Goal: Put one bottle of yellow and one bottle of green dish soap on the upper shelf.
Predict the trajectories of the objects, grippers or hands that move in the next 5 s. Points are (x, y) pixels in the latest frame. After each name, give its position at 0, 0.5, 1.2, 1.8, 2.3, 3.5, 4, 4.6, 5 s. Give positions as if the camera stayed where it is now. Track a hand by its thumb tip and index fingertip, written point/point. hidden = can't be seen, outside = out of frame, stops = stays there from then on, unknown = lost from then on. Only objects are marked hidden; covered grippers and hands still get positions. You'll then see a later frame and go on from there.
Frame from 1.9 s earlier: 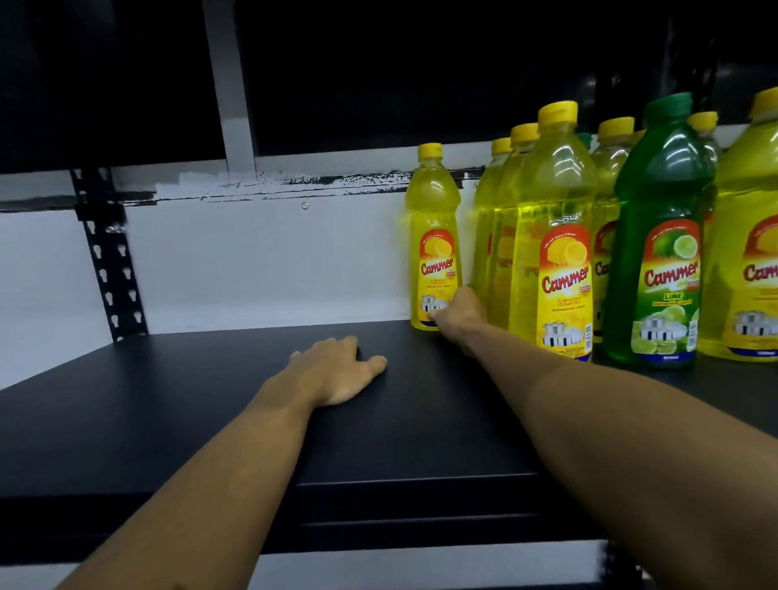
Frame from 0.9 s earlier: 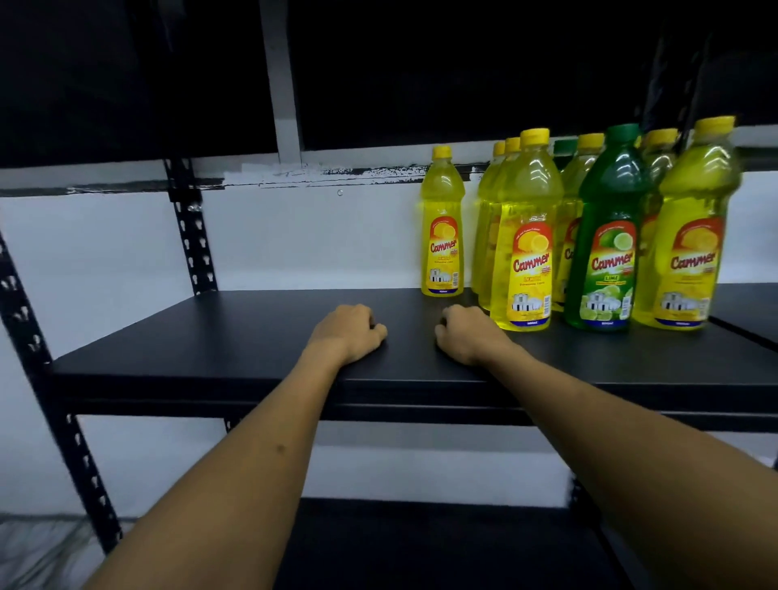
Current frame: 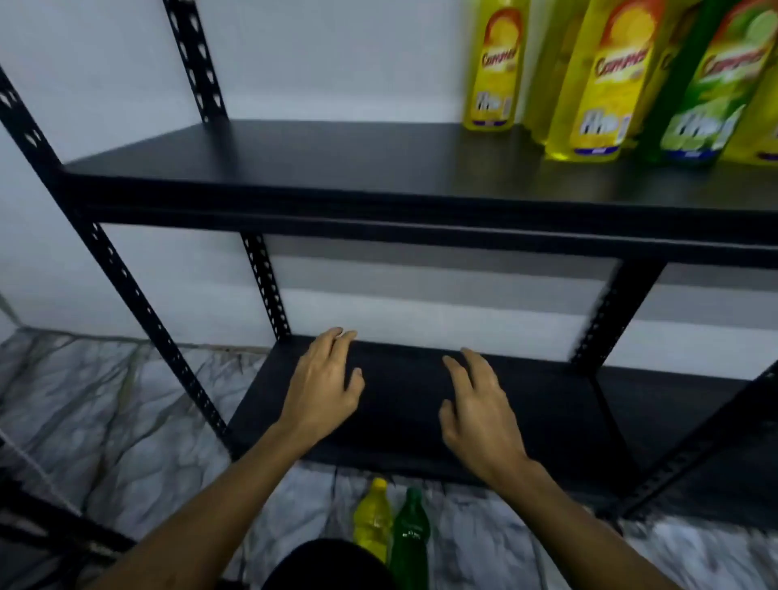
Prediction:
yellow dish soap bottle: (373, 523) (373, 523) (356, 527) (362, 539) (348, 483) (497, 77) outside outside outside
green dish soap bottle: (411, 541) (411, 541) (409, 547) (425, 566) (419, 496) outside outside outside outside
left hand: (357, 370)/(348, 335) (349, 512)/(336, 498) (381, 572)/(343, 549) (389, 588)/(350, 570) (366, 534)/(346, 518) (530, 179)/(420, 153) outside (520, 39)/(425, 14) (511, 92)/(407, 14)
right hand: (447, 402)/(449, 357) (416, 549)/(425, 524) (394, 580)/(436, 557) outside/(450, 571) (410, 550)/(425, 507) (612, 207)/outside outside (576, 30)/outside (552, 88)/outside

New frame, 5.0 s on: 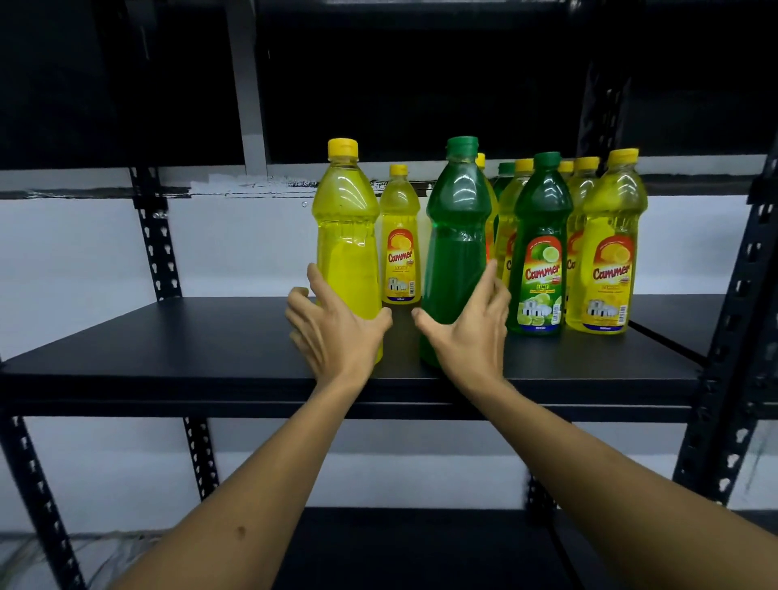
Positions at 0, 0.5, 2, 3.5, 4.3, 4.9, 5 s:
yellow dish soap bottle: (348, 253) (368, 259) (363, 253) (335, 246) (333, 246) (336, 246) (343, 247)
green dish soap bottle: (457, 255) (443, 259) (436, 254) (398, 241) (392, 239) (383, 230) (383, 230)
left hand: (389, 307)/(310, 266) (390, 314)/(342, 272) (384, 318)/(332, 302) (344, 302)/(325, 291) (313, 331)/(296, 341) (312, 331)/(291, 335) (316, 331)/(291, 334)
right hand: (413, 307)/(494, 257) (423, 321)/(471, 277) (430, 321)/(462, 300) (396, 299)/(418, 289) (370, 297)/(387, 301) (318, 306)/(351, 288) (325, 309)/(356, 289)

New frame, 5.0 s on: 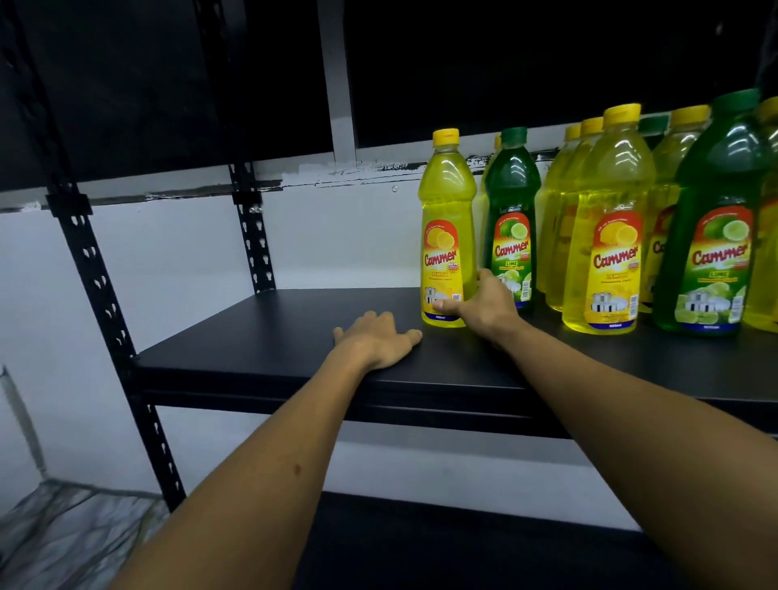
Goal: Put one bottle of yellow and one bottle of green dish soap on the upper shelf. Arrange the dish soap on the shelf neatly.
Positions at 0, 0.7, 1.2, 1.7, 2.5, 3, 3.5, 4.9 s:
yellow dish soap bottle: (447, 232) (528, 229) (525, 229) (511, 237) stops
yellow dish soap bottle: (610, 225) (610, 225) (610, 225) (606, 224) (567, 234) (442, 240) (358, 237) (265, 234)
left hand: (419, 327)/(389, 329) (426, 330)/(393, 338) (427, 329)/(394, 337) (426, 330)/(393, 339) (429, 330)/(395, 340) (389, 311)/(396, 309) (391, 287)/(338, 278) (280, 278)/(254, 276)
right hand: (429, 303)/(460, 279) (526, 307)/(550, 286) (532, 296)/(555, 285) (566, 294)/(638, 260) (571, 344)/(595, 283) (447, 337)/(475, 290) (375, 339)/(389, 277) (335, 314)/(347, 317)

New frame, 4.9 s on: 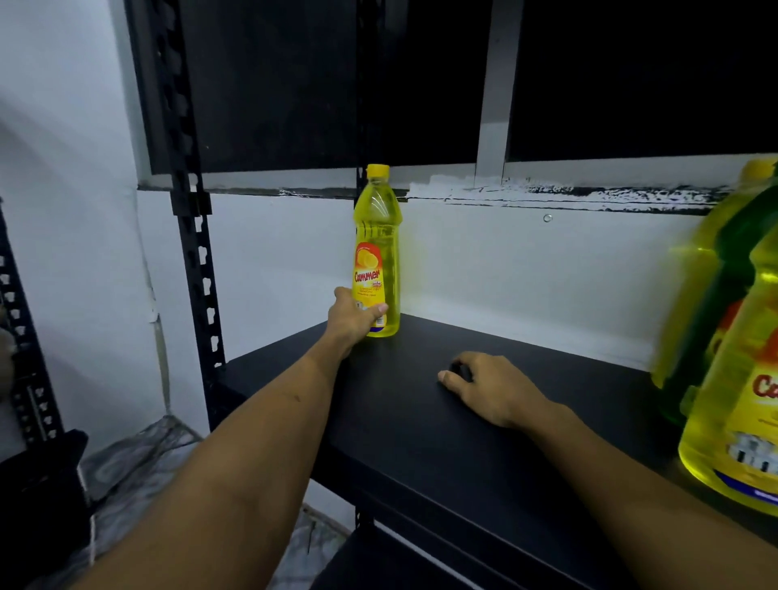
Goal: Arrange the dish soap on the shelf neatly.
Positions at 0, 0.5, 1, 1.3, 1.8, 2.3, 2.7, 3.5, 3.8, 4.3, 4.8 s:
yellow dish soap bottle: (748, 377) (748, 377) (748, 377) (748, 377) (748, 377) (748, 377) outside (648, 327) (663, 327) (582, 313) (396, 274)
left hand: (384, 304)/(358, 296) (382, 295)/(357, 290) (383, 293)/(360, 287) (382, 303)/(357, 294) (447, 376)/(439, 359) (579, 445)/(558, 433) (579, 448)/(556, 430) (548, 393)/(565, 376) (717, 458)/(597, 375) (605, 425)/(539, 376) (410, 352)/(373, 326)
right hand: (439, 370)/(453, 373) (440, 370)/(453, 375) (439, 369)/(455, 374) (441, 370)/(456, 373) (520, 354)/(521, 357) (724, 402)/(747, 386) outside (708, 497)/(689, 444) (699, 486)/(697, 483) (693, 495)/(706, 498) (567, 416)/(574, 422)

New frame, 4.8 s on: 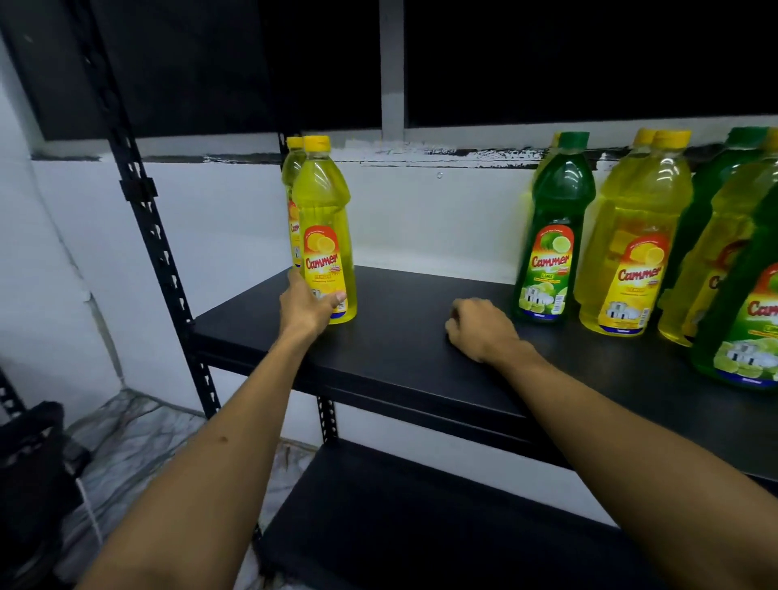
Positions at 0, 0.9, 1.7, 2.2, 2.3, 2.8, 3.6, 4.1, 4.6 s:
yellow dish soap bottle: (325, 234) (286, 216) stops
yellow dish soap bottle: (636, 240) (636, 240) (636, 240) (636, 240) (636, 240) (636, 240) (637, 238) (597, 250) (551, 254)
left hand: (343, 291)/(313, 276) (297, 261)/(274, 258) (292, 272)/(270, 270) (358, 308)/(353, 310) (387, 312)/(383, 315) (503, 318)/(481, 320) (498, 319)/(475, 318) (502, 319)/(477, 317) (484, 293)/(477, 313)
right hand: (451, 319)/(458, 323) (442, 308)/(449, 310) (442, 309)/(450, 311) (482, 294)/(484, 295) (513, 293)/(514, 292) (611, 304)/(672, 283) (586, 292)/(660, 273) (574, 330)/(614, 283) (608, 321)/(631, 288)

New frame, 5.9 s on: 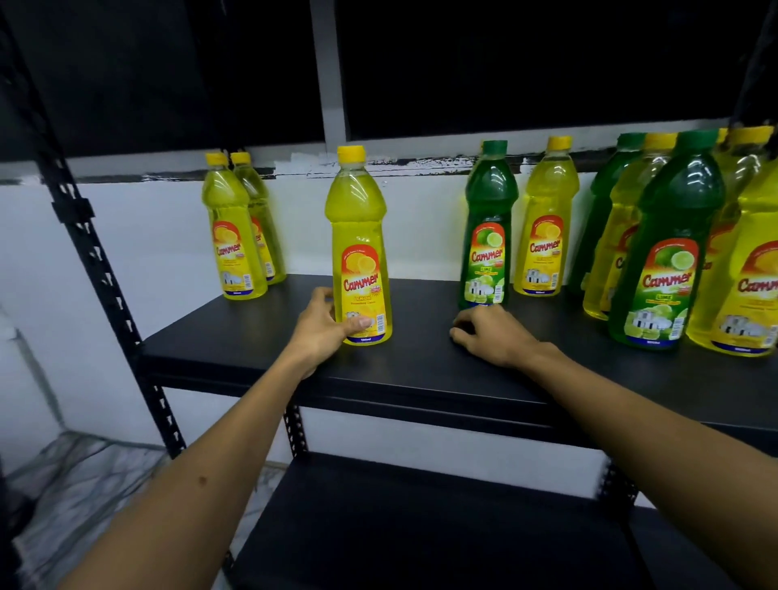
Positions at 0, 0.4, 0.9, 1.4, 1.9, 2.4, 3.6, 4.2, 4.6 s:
yellow dish soap bottle: (360, 249) (248, 251) (204, 243) (208, 240) (216, 248) stops
yellow dish soap bottle: (546, 219) (546, 219) (546, 219) (546, 219) (546, 219) (546, 219) (541, 215) (555, 234) (500, 247)
left hand: (376, 319)/(344, 296) (264, 314)/(242, 296) (211, 298)/(192, 292) (211, 291)/(194, 285) (233, 320)/(222, 307) (353, 326)/(338, 332) (459, 308)/(433, 307) (459, 308)/(433, 307) (441, 314)/(442, 314)
right hand: (452, 332)/(455, 334) (328, 332)/(341, 340) (309, 321)/(316, 320) (309, 322)/(316, 319) (324, 321)/(331, 330) (408, 335)/(400, 330) (512, 268)/(555, 254) (521, 299)/(564, 273) (496, 339)/(513, 284)

